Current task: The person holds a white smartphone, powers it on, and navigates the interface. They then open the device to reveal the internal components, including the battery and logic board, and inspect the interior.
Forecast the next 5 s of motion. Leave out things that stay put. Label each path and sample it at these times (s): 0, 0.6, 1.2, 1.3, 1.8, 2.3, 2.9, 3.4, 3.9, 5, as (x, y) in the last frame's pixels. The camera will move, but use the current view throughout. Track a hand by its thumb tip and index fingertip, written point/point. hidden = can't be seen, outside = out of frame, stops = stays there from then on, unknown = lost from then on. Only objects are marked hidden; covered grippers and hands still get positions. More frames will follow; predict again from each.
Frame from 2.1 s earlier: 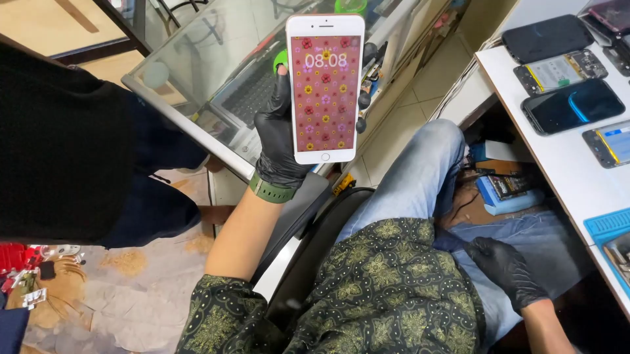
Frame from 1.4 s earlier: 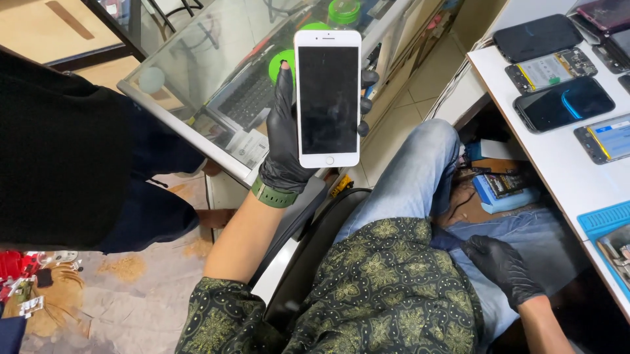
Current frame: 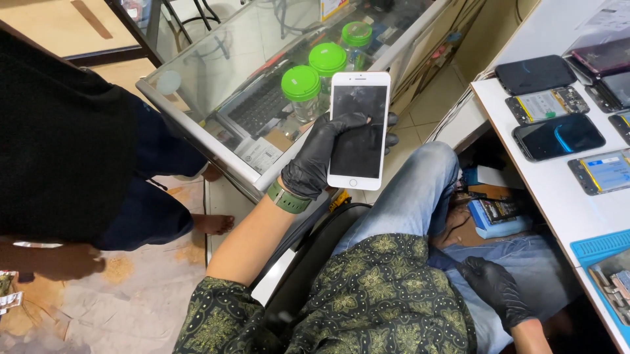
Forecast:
white iPhone: (358, 131) (340, 126) (308, 125) (310, 125) (316, 122) (315, 128) (343, 152) (336, 153) (333, 130) (329, 131)
left hand: (366, 119)/(385, 110) (339, 119)/(367, 97) (309, 115)/(324, 106) (301, 117)/(329, 102) (306, 113)/(310, 113) (318, 130)/(337, 96) (363, 160)/(376, 126) (348, 146)/(368, 123) (326, 111)/(355, 85) (282, 93)/(351, 84)
right hand: (457, 264)/(472, 279) (455, 262)/(462, 268) unknown

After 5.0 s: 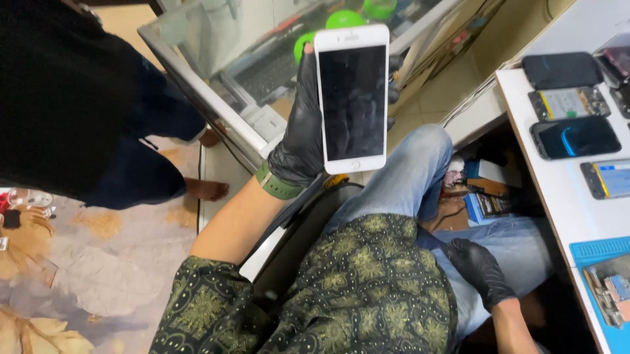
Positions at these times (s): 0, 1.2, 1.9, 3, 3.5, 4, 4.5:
white iPhone: (353, 101) (336, 99) (333, 101) (388, 104) (412, 126) (395, 126) (390, 115)
left hand: (308, 52)/(385, 51) (289, 48)/(358, 36) (287, 49)/(354, 40) (360, 47)/(428, 57) (393, 70)/(428, 77) (409, 119)/(419, 100) (405, 84)/(412, 87)
right hand: (443, 244)/(453, 260) (439, 238)/(447, 254) (437, 238)/(447, 254) (454, 258)/(458, 259) (465, 266)/(483, 241) (472, 263)/(477, 263) (469, 249)/(471, 248)

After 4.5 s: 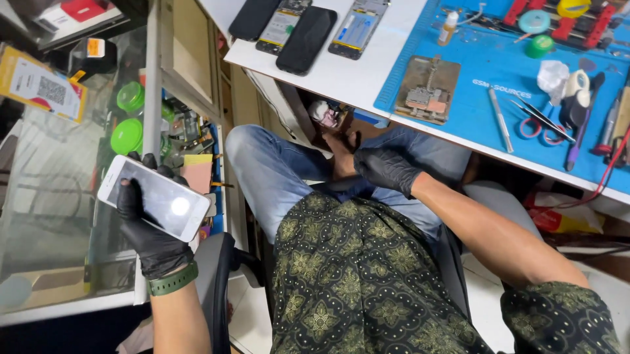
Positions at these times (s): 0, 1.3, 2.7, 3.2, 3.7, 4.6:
white iPhone: (155, 199) (123, 173) (136, 235) (117, 247) (74, 269) (73, 273)
left hand: (125, 180)/(146, 166) (113, 164)/(119, 156) (106, 224)/(121, 208) (69, 242)/(101, 219) outside/(27, 234) outside/(27, 236)
right hand: (359, 170)/(361, 167) (378, 180)/(386, 180) (331, 191)/(334, 186) (324, 189)/(325, 178) (330, 190)/(334, 188) (330, 189)/(333, 175)

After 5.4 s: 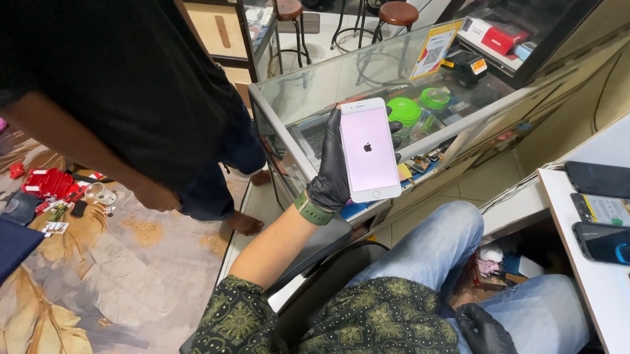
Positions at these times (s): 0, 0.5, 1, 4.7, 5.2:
white iPhone: (369, 150) (364, 145) (359, 144) (391, 139) (412, 146)
left hand: (343, 105)/(383, 107) (335, 104)/(380, 104) (326, 101)/(372, 106) (356, 99)/(405, 103) (381, 104)/(429, 111)

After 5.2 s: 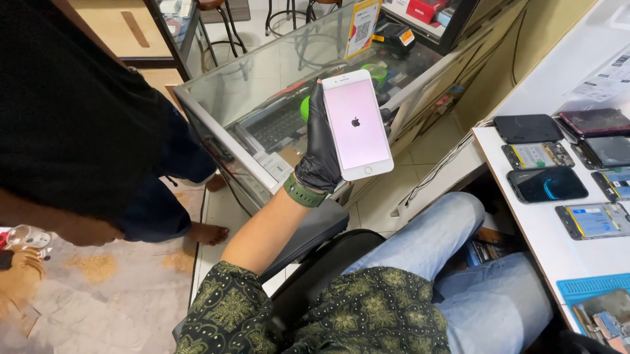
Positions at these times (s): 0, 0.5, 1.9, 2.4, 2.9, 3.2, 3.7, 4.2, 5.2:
white iPhone: (356, 125) (304, 127) (296, 132) (302, 135) (319, 145) (340, 169) (339, 168) (339, 164) (342, 164)
left hand: (318, 86)/(367, 86) (257, 87)/(310, 82) (250, 94)/(300, 89) (252, 100)/(307, 91) (280, 98)/(340, 104) (309, 108)/(370, 128) (308, 111)/(350, 120) (314, 104)/(350, 112) (312, 111)/(367, 124)

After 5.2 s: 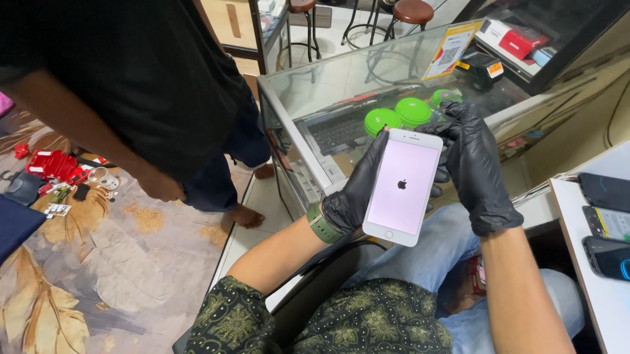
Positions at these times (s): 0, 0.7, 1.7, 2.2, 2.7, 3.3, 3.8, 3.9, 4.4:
white iPhone: (403, 187) (421, 195) (431, 206) (434, 210) (437, 212) (438, 216) (438, 218) (438, 218) (452, 229)
left hand: (385, 129)/(438, 153) (411, 140)/(464, 171) (428, 153)/(475, 190) (428, 157)/(477, 192) (433, 158)/(480, 196) (434, 161)/(481, 193) (432, 165)/(475, 203) (433, 167)/(475, 204) (459, 186)/(490, 222)
right hand: (471, 103)/(432, 97) (497, 128)/(478, 108) (499, 144)/(480, 130) (505, 147)/(483, 134) (497, 151)/(480, 140) (502, 157)/(482, 146) (482, 157)/(475, 149) (481, 157)/(476, 149) (496, 176)/(498, 162)

